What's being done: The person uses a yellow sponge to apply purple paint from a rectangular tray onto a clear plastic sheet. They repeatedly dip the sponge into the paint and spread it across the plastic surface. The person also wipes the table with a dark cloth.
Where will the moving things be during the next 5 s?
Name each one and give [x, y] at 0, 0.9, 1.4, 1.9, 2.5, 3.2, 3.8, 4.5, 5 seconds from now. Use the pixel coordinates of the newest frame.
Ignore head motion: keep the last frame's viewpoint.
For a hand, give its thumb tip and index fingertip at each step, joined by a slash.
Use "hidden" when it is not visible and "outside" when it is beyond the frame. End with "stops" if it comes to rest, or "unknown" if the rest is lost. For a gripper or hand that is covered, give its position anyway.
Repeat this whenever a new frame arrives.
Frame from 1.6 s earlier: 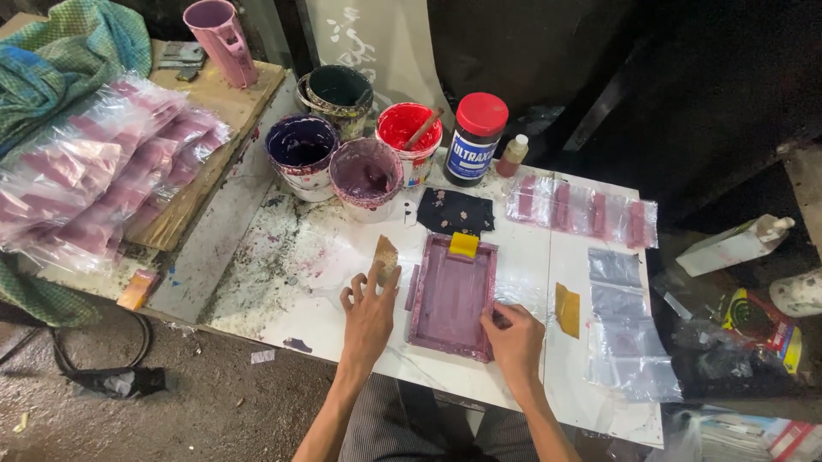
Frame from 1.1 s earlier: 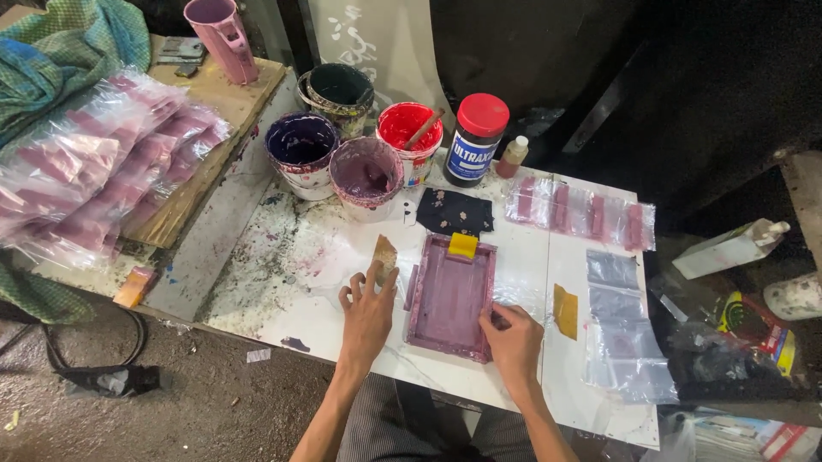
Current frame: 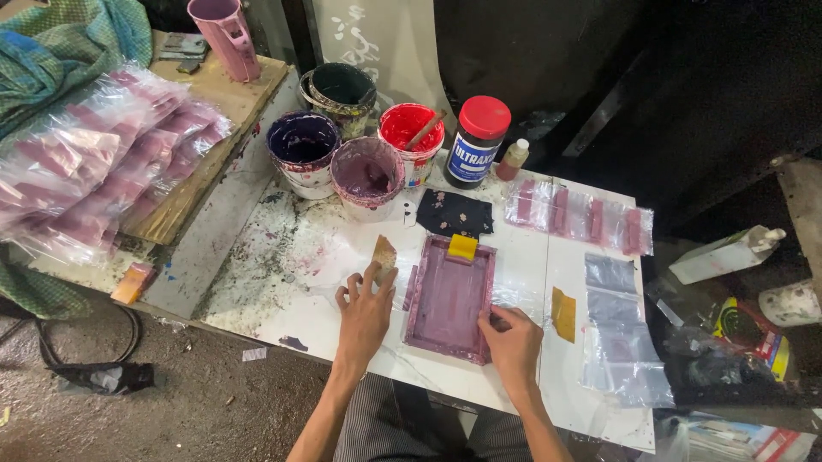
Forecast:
yellow sponge squeegee: [462, 248] [462, 248] [462, 248] [462, 248] [462, 246] [450, 323] [456, 278] [459, 263] [449, 326]
left hand: [389, 294]/[393, 273] [390, 294]/[394, 272] [390, 293]/[394, 272] [388, 292]/[392, 269] [443, 356]/[426, 286] [446, 355]/[424, 289] [431, 355]/[422, 292] [430, 356]/[423, 293] [437, 353]/[423, 290]
right hand: [481, 315]/[489, 305] [480, 315]/[489, 304] [480, 315]/[490, 304] [483, 310]/[490, 302] [466, 244]/[463, 236] [456, 343]/[450, 326] [461, 287]/[456, 282] [464, 261]/[459, 267] [467, 340]/[448, 324]

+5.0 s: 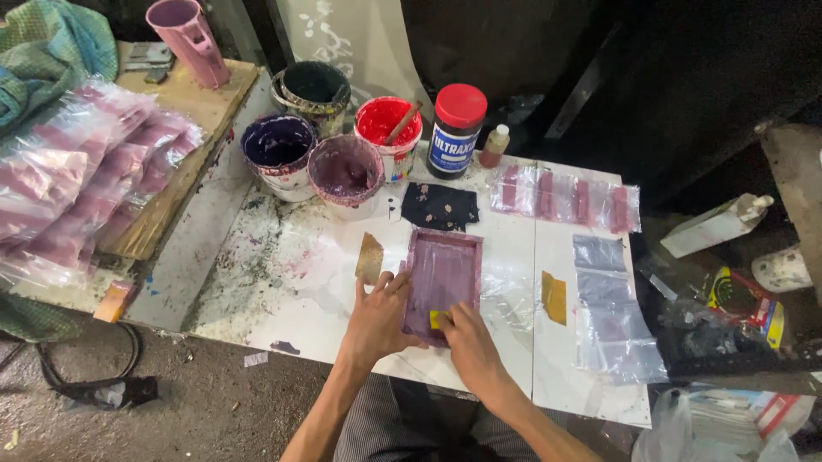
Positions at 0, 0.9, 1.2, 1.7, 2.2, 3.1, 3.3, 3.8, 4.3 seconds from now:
yellow sponge squeegee: [439, 320] [440, 285] [435, 321] [442, 257] [431, 329] [452, 260] [452, 260] [439, 294] [434, 301]
right hand: [458, 332]/[438, 318] [445, 294]/[439, 292] [455, 334]/[432, 320] [447, 257]/[442, 262] [442, 332]/[432, 335] [457, 264]/[454, 273] [455, 268]/[449, 266] [451, 304]/[436, 307] [448, 308]/[436, 309]

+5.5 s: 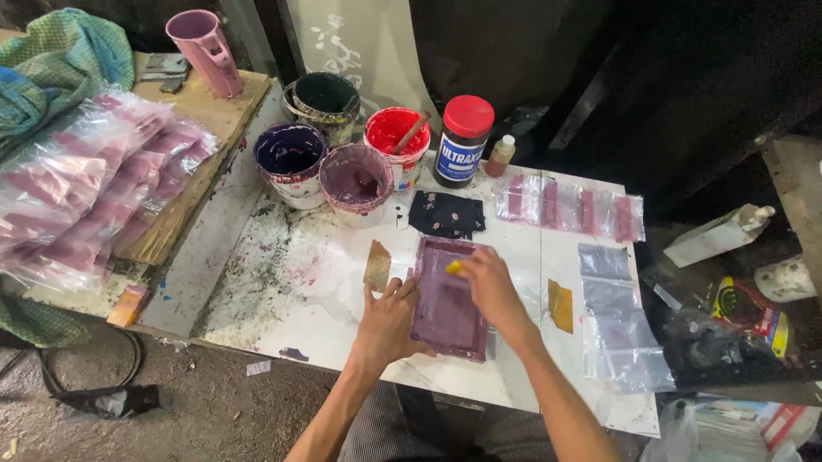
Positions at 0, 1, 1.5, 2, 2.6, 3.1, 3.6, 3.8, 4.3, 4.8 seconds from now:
yellow sponge squeegee: [456, 268] [460, 245] stops
left hand: [427, 352]/[418, 293] [377, 304]/[393, 290] [374, 312]/[391, 303] [376, 311]/[388, 308] stops
right hand: [461, 273]/[455, 274] [480, 320]/[490, 298] [479, 326]/[489, 297] [479, 325]/[488, 299] [480, 326]/[488, 298] [480, 325]/[488, 298] [481, 324]/[489, 296] [480, 324]/[488, 297] [481, 324]/[490, 296] [484, 319]/[491, 291]

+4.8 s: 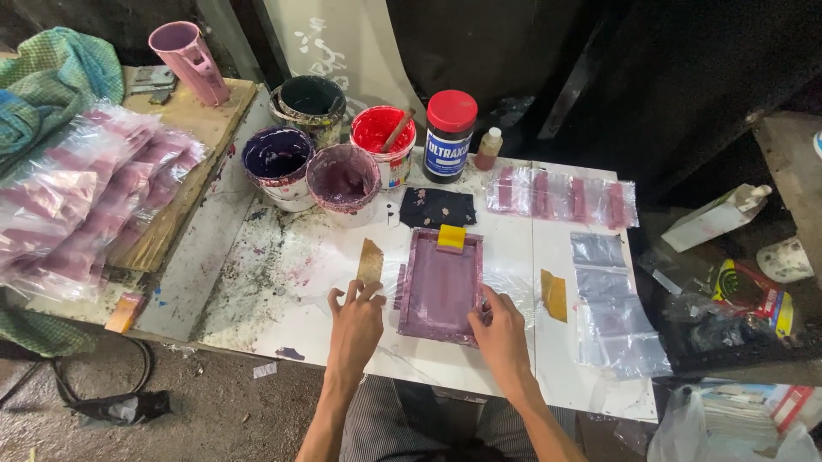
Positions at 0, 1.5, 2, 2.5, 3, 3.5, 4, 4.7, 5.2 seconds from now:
yellow sponge squeegee: [451, 237] [451, 237] [451, 237] [451, 237] [451, 237] [451, 237] [451, 237] [451, 237] [490, 245]
purple rectangular screen frame tray: [441, 286] [485, 296] stops
left hand: [369, 309]/[383, 308] [365, 300]/[383, 281] [364, 301]/[382, 281] [366, 302]/[382, 281] [366, 300]/[382, 279] [425, 313]/[442, 293] [462, 340]/[452, 304] stops
right hand: [476, 312]/[482, 284] [519, 326]/[525, 298] [518, 326]/[524, 298] [518, 325]/[525, 298] [517, 326]/[525, 298] [551, 322]/[543, 303] [520, 326]/[522, 310] [524, 315]/[528, 301] [502, 246]/[495, 228]

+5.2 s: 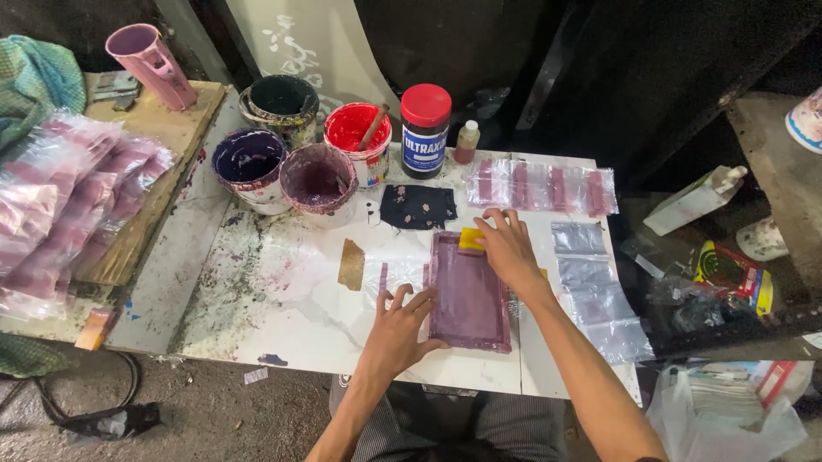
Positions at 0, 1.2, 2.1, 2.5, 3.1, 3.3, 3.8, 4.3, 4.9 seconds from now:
yellow sponge squeegee: [471, 240] [468, 254] [457, 248] [451, 318] [464, 296] [472, 270] [468, 275] [467, 327] [468, 249]
right hand: [483, 240]/[476, 222] [473, 256]/[466, 258] [462, 251]/[459, 253] [461, 321]/[459, 332] [467, 306]/[465, 309] [483, 278]/[478, 282] [471, 281]/[470, 283] [482, 333]/[467, 327] [472, 249]/[469, 252]

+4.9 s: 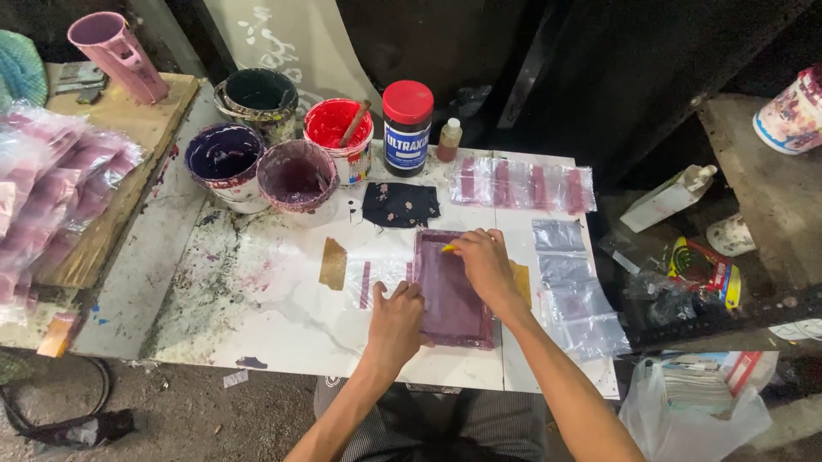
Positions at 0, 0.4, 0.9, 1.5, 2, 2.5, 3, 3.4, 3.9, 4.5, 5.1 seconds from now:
yellow sponge squeegee: [451, 248] [449, 277] [450, 326] [453, 238] stops
left hand: [432, 349]/[418, 310] [431, 349]/[418, 309] [431, 345]/[412, 317] [430, 349]/[418, 310] [431, 349]/[419, 310] [423, 325]/[417, 297] [383, 316]/[394, 306] [385, 313]/[394, 315] stops
right hand: [455, 247]/[451, 250] [454, 280]/[452, 287] [467, 336]/[447, 324] [453, 240]/[450, 241] [458, 238]/[453, 229] [501, 282]/[493, 265] [485, 314]/[491, 284] stops

